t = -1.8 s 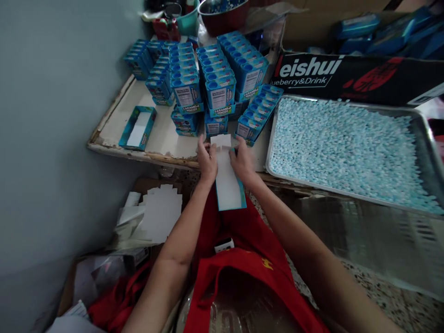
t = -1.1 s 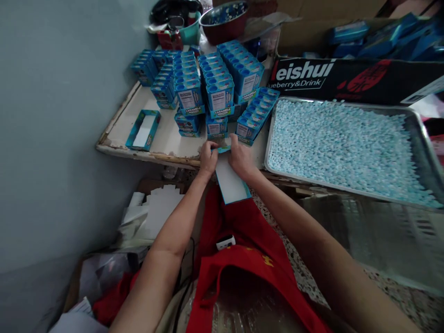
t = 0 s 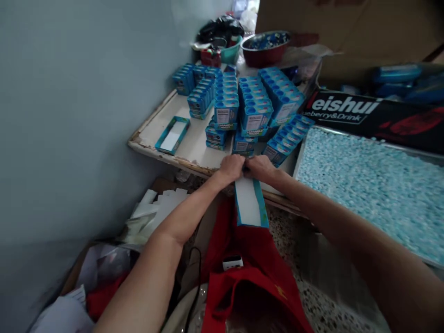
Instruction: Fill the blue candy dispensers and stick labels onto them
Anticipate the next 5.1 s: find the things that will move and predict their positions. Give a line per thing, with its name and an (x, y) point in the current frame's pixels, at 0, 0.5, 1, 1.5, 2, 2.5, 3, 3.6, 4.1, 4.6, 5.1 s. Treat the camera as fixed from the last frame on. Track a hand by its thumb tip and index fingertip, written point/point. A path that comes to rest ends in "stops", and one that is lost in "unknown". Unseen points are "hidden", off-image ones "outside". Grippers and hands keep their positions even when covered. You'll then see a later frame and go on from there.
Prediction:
teal and white cardboard display tray: (250, 198) (246, 205) (157, 129) (147, 99) (149, 96) (154, 102) (158, 101) (160, 93) stops
bunch of three blue candy dispensers: (183, 79) (183, 79) (183, 79) (183, 79) (183, 79) (173, 85) (156, 85) (162, 75) stops
left hand: (240, 170)/(241, 166) (236, 176)/(239, 171) (154, 127)/(152, 118) (146, 109)/(152, 109) (155, 117)/(151, 111) (152, 122)/(155, 120) (158, 115)/(162, 114) (159, 111)/(160, 113) (163, 127)/(161, 128) (164, 135)/(167, 137) (165, 133)/(168, 134)
right hand: (246, 173)/(246, 170) (248, 174)/(244, 172) (162, 100)/(164, 105) (167, 78)/(172, 68) (166, 89)/(174, 75) (175, 93)/(172, 77) (159, 100)/(158, 87) (165, 94)/(165, 77) (192, 75)/(193, 75) (185, 75)/(185, 81) (176, 78)/(178, 65)

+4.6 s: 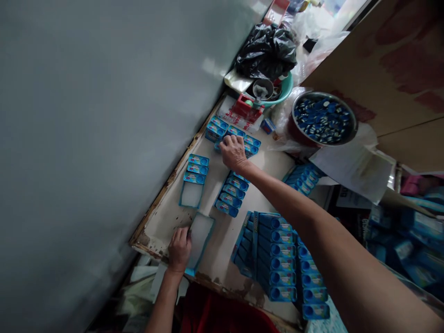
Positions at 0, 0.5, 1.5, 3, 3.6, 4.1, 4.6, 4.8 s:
teal and white cardboard display tray: (192, 190) (192, 190) (192, 190) (192, 190) (192, 190) (202, 175) (220, 143) (220, 143)
teal and white cardboard display tray: (198, 242) (199, 242) (200, 242) (200, 242) (200, 242) (200, 242) (203, 247) (205, 249)
bunch of three blue candy dispensers: (216, 130) (212, 132) (193, 204) (192, 194) (192, 194) (199, 184) (217, 150) (217, 150)
bunch of three blue candy dispensers: (250, 145) (250, 145) (250, 145) (241, 152) (231, 141) (257, 150) (202, 247) (202, 239)
left hand: (188, 233)/(190, 228) (190, 233)/(191, 226) (165, 222)/(174, 209) (174, 217)/(168, 210) (176, 232)/(170, 227) (204, 190)/(194, 186) unknown
right hand: (224, 149)/(219, 149) (204, 135)/(210, 114) (188, 218)/(185, 196) (241, 156)/(248, 142) (229, 144)/(238, 124) (241, 164)/(265, 113) (205, 259)/(209, 226) (206, 249)/(204, 223)

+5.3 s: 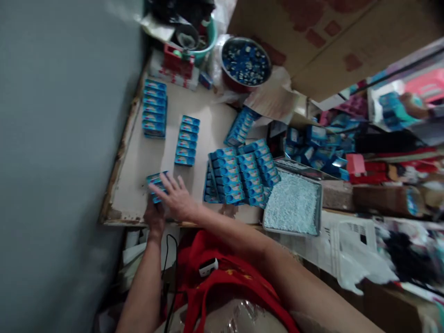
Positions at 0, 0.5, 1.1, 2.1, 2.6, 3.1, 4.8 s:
teal and white cardboard display tray: (159, 196) (161, 199) hidden (145, 197) stops
bunch of three blue candy dispensers: (158, 186) (148, 182) (158, 175) stops
pair of blue candy dispensers: hidden hidden hidden (333, 160) (313, 162) (315, 152) (302, 185)
single blue candy dispenser: hidden hidden hidden (364, 157) (335, 154) (340, 172) (314, 194)
left hand: (163, 202)/(154, 194) (173, 198)/(158, 175) (314, 132)/(321, 125) (337, 155)/(325, 153) (321, 168)/(307, 156) (320, 161)/(311, 147) (302, 194)/(302, 180)
right hand: (163, 211)/(150, 188) (272, 224)/(268, 219) (326, 142)/(325, 147) (341, 170)/(330, 167) (330, 141)/(327, 146) (328, 169)/(324, 163) unknown

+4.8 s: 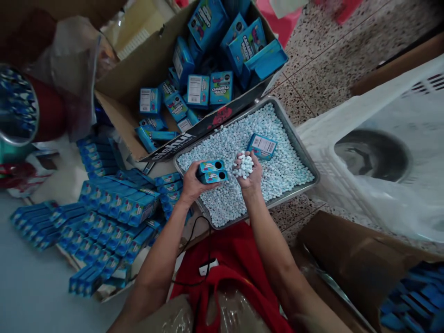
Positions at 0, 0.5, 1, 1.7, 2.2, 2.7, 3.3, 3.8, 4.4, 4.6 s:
pair of blue candy dispensers: (212, 172) (209, 176) (208, 175) (203, 176) (208, 177) (201, 169) (207, 176) (205, 173) (204, 184) (206, 183)
left hand: (220, 185)/(209, 163) (219, 187)/(206, 167) (216, 186)/(202, 168) (211, 184)/(197, 169) (218, 189)/(205, 169) (211, 181)/(196, 165) (216, 184)/(202, 168) (214, 184)/(197, 166) (215, 189)/(197, 179) (217, 188)/(199, 180)

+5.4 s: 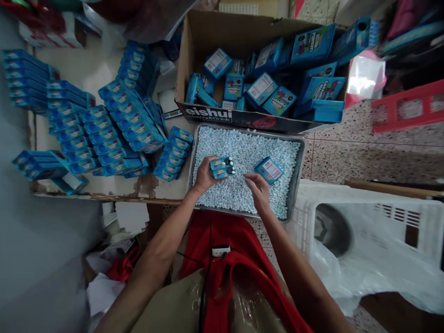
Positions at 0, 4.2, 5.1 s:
pair of blue candy dispensers: (222, 167) (136, 186) (136, 186)
single blue candy dispenser: (269, 170) (231, 166) (224, 164)
left hand: (227, 177)/(218, 160) (242, 171)/(240, 161) (228, 167)/(231, 159)
right hand: (248, 178)/(246, 177) (253, 152)/(247, 157) (260, 155)/(240, 165)

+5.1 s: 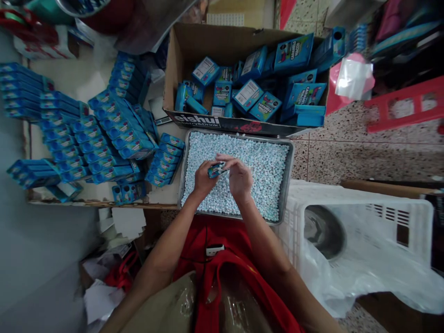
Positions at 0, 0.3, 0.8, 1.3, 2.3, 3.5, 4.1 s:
single blue candy dispenser: (216, 169) (207, 168) (201, 168) (210, 172) (204, 173) (202, 176) (209, 181)
left hand: (218, 173)/(221, 165) (210, 170)/(209, 162) (204, 173)/(202, 164) (208, 178)/(211, 169) (207, 178)/(206, 169) (207, 180)/(204, 170) (209, 186)/(209, 177)
right hand: (243, 163)/(225, 172) (237, 142)/(234, 136) (216, 174)/(222, 161) (242, 158)/(236, 162) (226, 164)/(230, 162) (219, 178)/(221, 165) (219, 182)/(212, 182)

